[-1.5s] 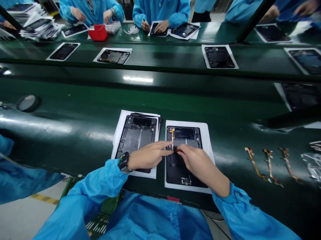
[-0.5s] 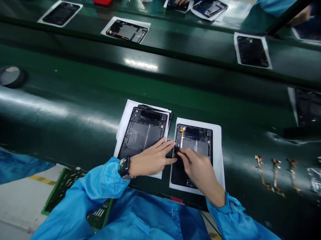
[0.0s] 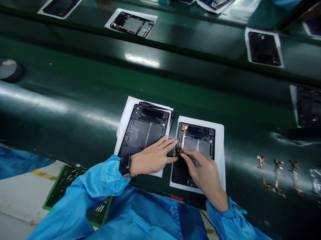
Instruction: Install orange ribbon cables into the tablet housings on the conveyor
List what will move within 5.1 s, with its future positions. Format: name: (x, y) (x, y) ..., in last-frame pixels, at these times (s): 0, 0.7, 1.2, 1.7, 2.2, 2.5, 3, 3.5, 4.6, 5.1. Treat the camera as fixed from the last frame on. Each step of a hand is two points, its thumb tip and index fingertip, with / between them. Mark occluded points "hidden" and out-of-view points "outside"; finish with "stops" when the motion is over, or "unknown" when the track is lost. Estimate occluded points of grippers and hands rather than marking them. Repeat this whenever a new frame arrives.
black tablet housing on white sheet: (194, 155) (192, 158) (192, 158) (203, 165) (228, 178) (278, 175) (241, 63) (302, 58) stops
black tablet housing on white sheet: (144, 132) (144, 132) (144, 132) (144, 132) (144, 132) (144, 132) (144, 132) (141, 141) (212, 183) (204, 141)
orange ribbon cable: (184, 139) (182, 141) (182, 140) (192, 146) (216, 159) (278, 155) (237, 46) hidden hidden hidden
orange ribbon cable: (264, 175) (264, 175) (264, 175) (264, 175) (264, 175) (264, 169) (257, 166) (270, 173) (311, 196) (301, 236)
left hand: (166, 159)/(178, 158) (167, 160)/(177, 158) (167, 160)/(178, 158) (167, 160)/(178, 159) (195, 124)/(194, 115) (195, 113)/(192, 113) (202, 60)/(197, 57) (156, 111)/(151, 111) outside/(281, 114) (243, 122)/(230, 117)
right hand: (185, 154)/(183, 152) (181, 151)/(179, 151) (181, 151)/(180, 154) (181, 152)/(179, 153) (248, 155)/(235, 158) (273, 157)/(271, 156) (277, 160)/(270, 157) unknown

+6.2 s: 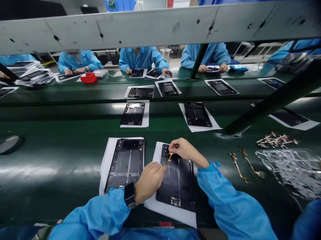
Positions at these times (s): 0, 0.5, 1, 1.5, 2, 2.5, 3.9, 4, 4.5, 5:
black tablet housing on white sheet: (178, 179) (178, 179) (178, 179) (178, 179) (176, 178) (177, 176) (174, 173) (173, 173) (170, 171) (168, 169)
orange ribbon cable: (170, 159) (165, 154) (165, 154) (163, 155) (166, 151) (169, 149) (159, 154) (158, 154) (155, 154) (155, 153)
left hand: (165, 172)/(168, 170) (165, 167)/(166, 166) (165, 168)/(167, 166) (165, 167)/(167, 166) (166, 169)/(167, 168) (166, 169)/(168, 168) (161, 183)/(165, 172) stops
right hand: (171, 150)/(170, 152) (166, 148)/(168, 146) (165, 148)/(171, 145) (166, 148)/(169, 145) (167, 148)/(172, 145) (168, 148)/(172, 145) (167, 168)/(167, 170) (166, 168)/(167, 170) (166, 169)/(165, 168) (162, 167)/(162, 168)

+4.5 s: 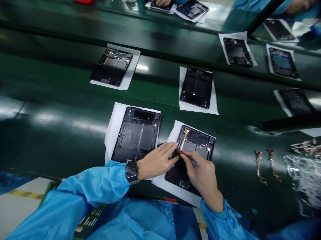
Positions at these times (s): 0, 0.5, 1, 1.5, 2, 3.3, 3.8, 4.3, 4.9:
black tablet housing on white sheet: (192, 160) (191, 159) (191, 163) (212, 184) (219, 162) (235, 95) stops
black tablet housing on white sheet: (197, 87) (197, 87) (197, 87) (197, 87) (197, 87) (168, 85) (188, 134) (201, 163) (195, 164)
orange ribbon cable: (184, 141) (185, 140) (184, 144) (213, 147) (263, 153) (258, 77) stops
orange ribbon cable: (259, 167) (259, 167) (259, 167) (259, 167) (259, 161) hidden hidden (237, 184) (187, 142)
left hand: (173, 164)/(179, 156) (173, 163)/(177, 157) (173, 165)/(178, 155) (187, 149)/(190, 142) (197, 120)/(194, 119) (168, 104)/(169, 102) (198, 162)/(198, 161) (220, 212)/(218, 172) (178, 155)/(181, 152)
right hand: (184, 155)/(182, 153) (178, 151)/(177, 151) (180, 152)/(180, 154) (218, 144)/(209, 144) (264, 151)/(263, 152) unknown

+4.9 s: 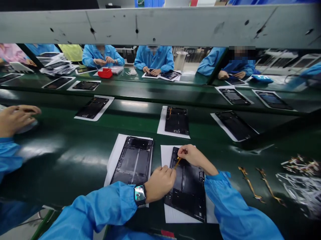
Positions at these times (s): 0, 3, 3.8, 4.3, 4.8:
black tablet housing on white sheet: (187, 185) (188, 194) (189, 201) stops
orange ribbon cable: (177, 163) (211, 208) (199, 191) (176, 171) (176, 171)
left hand: (170, 176)/(173, 174) (170, 161)/(171, 156) (189, 164)/(189, 165) (172, 182)/(173, 184) (176, 183)/(176, 183)
right hand: (180, 155)/(179, 157) (226, 206)/(226, 210) (206, 185)/(205, 190) (178, 162)/(176, 164) (175, 162)/(177, 161)

